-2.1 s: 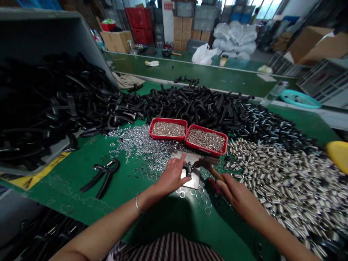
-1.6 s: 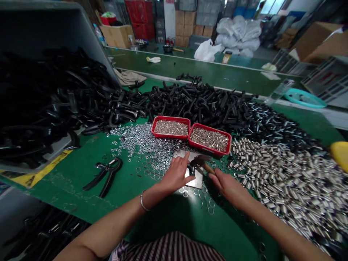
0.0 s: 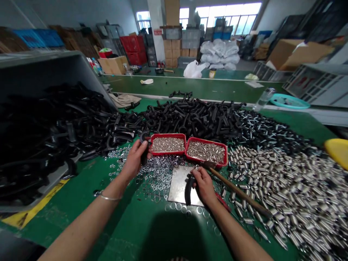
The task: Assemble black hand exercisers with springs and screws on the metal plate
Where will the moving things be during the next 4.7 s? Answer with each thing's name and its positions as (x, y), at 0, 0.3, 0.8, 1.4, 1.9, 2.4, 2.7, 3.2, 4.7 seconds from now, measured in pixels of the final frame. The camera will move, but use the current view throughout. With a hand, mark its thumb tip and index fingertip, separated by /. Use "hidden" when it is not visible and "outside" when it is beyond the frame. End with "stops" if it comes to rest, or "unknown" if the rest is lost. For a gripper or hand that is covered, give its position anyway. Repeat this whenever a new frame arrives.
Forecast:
black exerciser handle with spring: (189, 188) (189, 194) (191, 197) (189, 210) (180, 193) (181, 193) (181, 193) (182, 192) (186, 192)
black hook-headed exerciser handle: (145, 149) (176, 185) (180, 187) (184, 193) (184, 180) stops
left hand: (149, 142)/(150, 139) (183, 174)/(182, 179) (187, 175)/(188, 179) (189, 202)/(182, 192) (188, 173)/(182, 172) (197, 148)/(197, 149) (198, 146)/(199, 147) (184, 181)/(184, 181) (184, 194)/(189, 182)
right hand: (194, 170)/(195, 175) (193, 171)/(194, 179) (192, 174)/(195, 181) (189, 194)/(188, 197) (213, 156)/(210, 156) (209, 150)/(210, 152) (210, 148)/(209, 149) (204, 183)/(202, 184) (219, 181)/(220, 181)

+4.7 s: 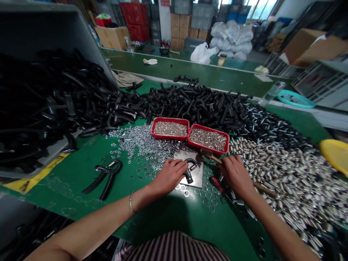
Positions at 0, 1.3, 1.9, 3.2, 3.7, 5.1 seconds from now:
wooden-handled hammer: (237, 173) (220, 175) (260, 189) (260, 194) stops
red-handled screwdriver: (219, 186) hidden (217, 189) (204, 155) (200, 156) (203, 159)
black exerciser handle with spring: (186, 174) (187, 173) (177, 167) (180, 168) stops
black hook-headed exerciser handle: (185, 162) (185, 162) (188, 169) (191, 171) stops
left hand: (186, 175)/(191, 165) (187, 173)/(186, 151) (180, 163)/(181, 155) (184, 168)/(183, 160) stops
right hand: (220, 166)/(220, 166) (216, 178)/(218, 183) (222, 186)/(222, 182) (199, 152)/(200, 153) (193, 155)/(196, 155) (191, 159)/(191, 161)

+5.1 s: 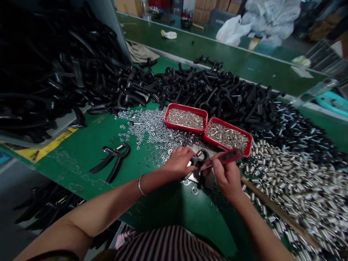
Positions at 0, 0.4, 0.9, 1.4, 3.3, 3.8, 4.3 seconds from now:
red-handled screwdriver: (220, 160) (218, 153) (214, 155) (220, 151) hidden hidden hidden
black exerciser handle with spring: (193, 165) (193, 165) (192, 163) (193, 164) (200, 165) (200, 165) (194, 167)
left hand: (196, 167)/(196, 157) (196, 168)/(196, 157) (196, 169)/(196, 156) (196, 169)/(196, 157) (183, 121)/(182, 124) unknown
right hand: (209, 159)/(207, 160) (212, 153)/(212, 153) (205, 156)/(206, 156) (217, 149)/(214, 149) (226, 148)/(226, 148) unknown

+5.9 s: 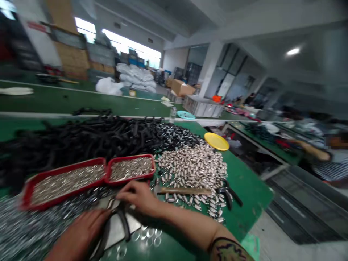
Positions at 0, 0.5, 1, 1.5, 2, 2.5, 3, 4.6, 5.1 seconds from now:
wooden-handled hammer: (182, 191) (182, 191) (182, 191) (183, 193) (168, 188) (136, 202) (152, 202) (133, 188) (152, 186)
black exerciser handle with spring: hidden (101, 232) (104, 227) (104, 228) (104, 228) (104, 228) (105, 226) (108, 221) (83, 241)
black hook-headed exerciser handle: hidden (121, 220) (123, 218) (120, 218) (120, 218) (120, 218) (121, 215) (124, 218) (101, 231)
right hand: (118, 196)/(119, 197) (117, 209)/(117, 210) (112, 211)/(113, 213) (163, 194)/(158, 191) (163, 188)/(164, 189) (131, 205)/(132, 208) (143, 190)/(146, 198) (129, 192)/(134, 194) (149, 190)/(152, 189)

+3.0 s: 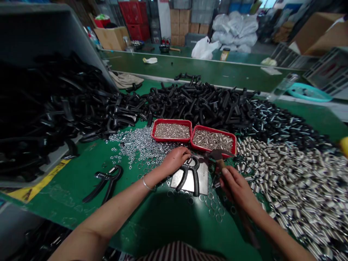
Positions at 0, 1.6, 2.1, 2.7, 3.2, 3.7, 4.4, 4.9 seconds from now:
wooden-handled hammer: (231, 188) (214, 163) (231, 172) (268, 174) (288, 191) stops
black exerciser handle with spring: (184, 175) (185, 173) (172, 175) (94, 179) (97, 185) stops
black hook-headed exerciser handle: (196, 176) (197, 180) (182, 178) (109, 176) (110, 181) (111, 186) stops
silver coil spring: hidden hidden hidden (216, 183) (216, 184) (202, 161) (230, 198) (264, 239)
left hand: (190, 155)/(191, 156) (190, 171)/(186, 166) (172, 178)/(169, 175) (119, 178)/(123, 169) (135, 173)/(135, 166) (142, 173)/(144, 166) (149, 168)/(150, 165) (237, 231)/(241, 235)
right hand: (222, 171)/(221, 178) (208, 164)/(210, 167) (228, 174)/(227, 173) (251, 167)/(248, 161) (220, 188)/(219, 186) (204, 167)/(204, 161) (237, 205)/(231, 203) (271, 238)/(263, 235)

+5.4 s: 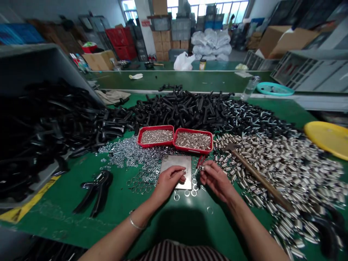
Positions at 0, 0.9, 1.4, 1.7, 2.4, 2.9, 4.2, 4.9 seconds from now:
silver coil spring: (206, 167) (183, 172) (182, 165) (186, 165) (183, 161) (177, 170) (160, 156) (170, 155)
black exerciser handle: hidden hidden hidden (70, 148) (167, 162) (168, 187) (165, 169) (173, 169)
left hand: (184, 171)/(185, 169) (176, 175)/(178, 173) (112, 149)/(117, 143) (84, 147)/(85, 146) (169, 166)/(170, 157) (178, 182)/(181, 179) (166, 154)/(169, 156) (173, 153)/(175, 159)
right hand: (206, 167)/(206, 166) (182, 173)/(182, 170) (176, 169)/(180, 163) (180, 167)/(184, 163) (178, 162)/(182, 159) (178, 166)/(178, 167) (169, 166)/(169, 162) (217, 133)/(217, 132)

